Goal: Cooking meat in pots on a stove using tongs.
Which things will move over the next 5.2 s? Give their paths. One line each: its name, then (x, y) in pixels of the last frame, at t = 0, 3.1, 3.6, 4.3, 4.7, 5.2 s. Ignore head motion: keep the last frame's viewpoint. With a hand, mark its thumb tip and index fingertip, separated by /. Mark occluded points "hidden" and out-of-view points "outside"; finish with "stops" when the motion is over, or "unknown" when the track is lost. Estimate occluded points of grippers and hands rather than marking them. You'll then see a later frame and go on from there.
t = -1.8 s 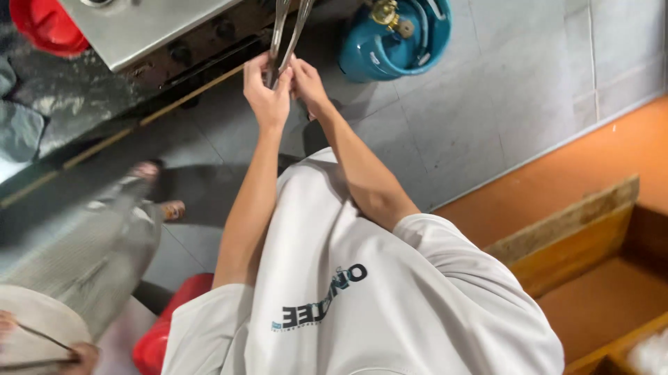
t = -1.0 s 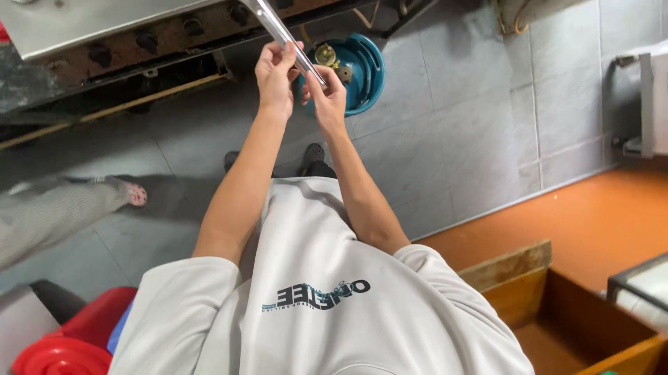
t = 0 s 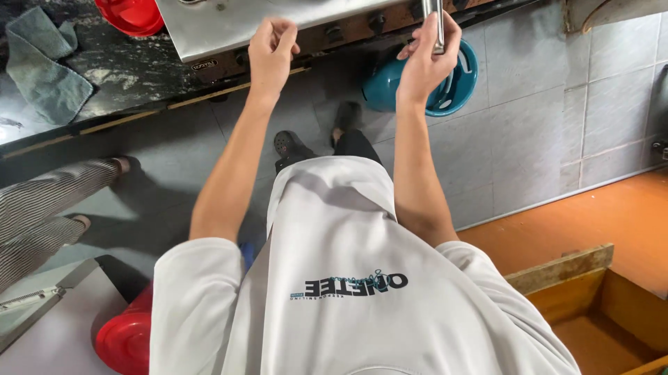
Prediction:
metal tongs: (434, 15) hidden (504, 163) outside outside outside
left hand: (298, 27)/(299, 33) outside (456, 159)/(449, 165) outside/(291, 373) outside outside

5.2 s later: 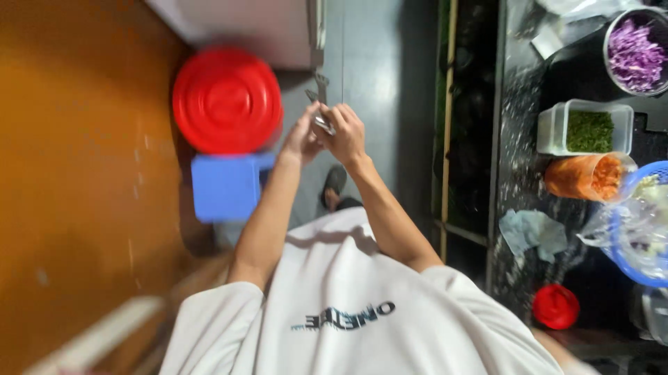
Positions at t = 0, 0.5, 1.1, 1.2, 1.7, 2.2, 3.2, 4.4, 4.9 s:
metal tongs: (320, 101) (440, 18) outside outside outside outside outside outside outside
left hand: (314, 104)/(324, 111) (421, 35)/(425, 39) outside outside outside outside outside outside outside
right hand: (314, 122)/(324, 110) (439, 28)/(448, 37) outside outside outside outside outside outside unknown

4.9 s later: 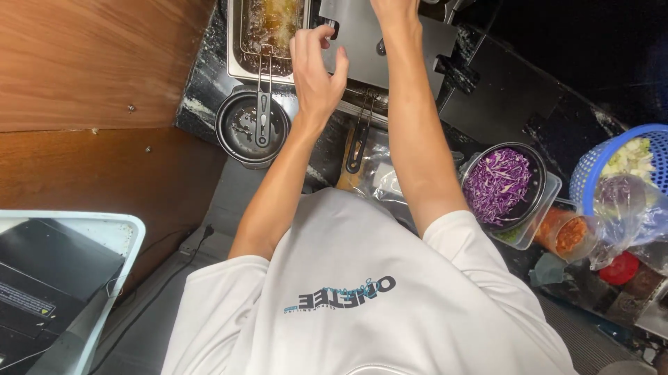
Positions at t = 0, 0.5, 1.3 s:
metal tongs: (362, 43) (369, 32) (349, 81)
wire fryer basket with gray handle: (268, 36) (268, 36) (264, 70)
left hand: (340, 48)/(331, 29) (296, 75)/(280, 63) (274, 100)/(267, 105)

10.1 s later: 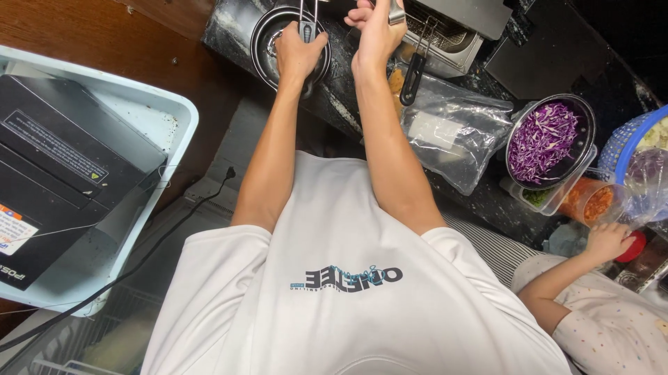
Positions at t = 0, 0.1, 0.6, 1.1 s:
metal tongs: (395, 8) (399, 10) (415, 11) outside
wire fryer basket with gray handle: (309, 7) (309, 10) (319, 2) outside
left hand: (326, 32)/(312, 36) (325, 34)/(316, 40) (331, 17)/(317, 23) (326, 16)/(314, 20)

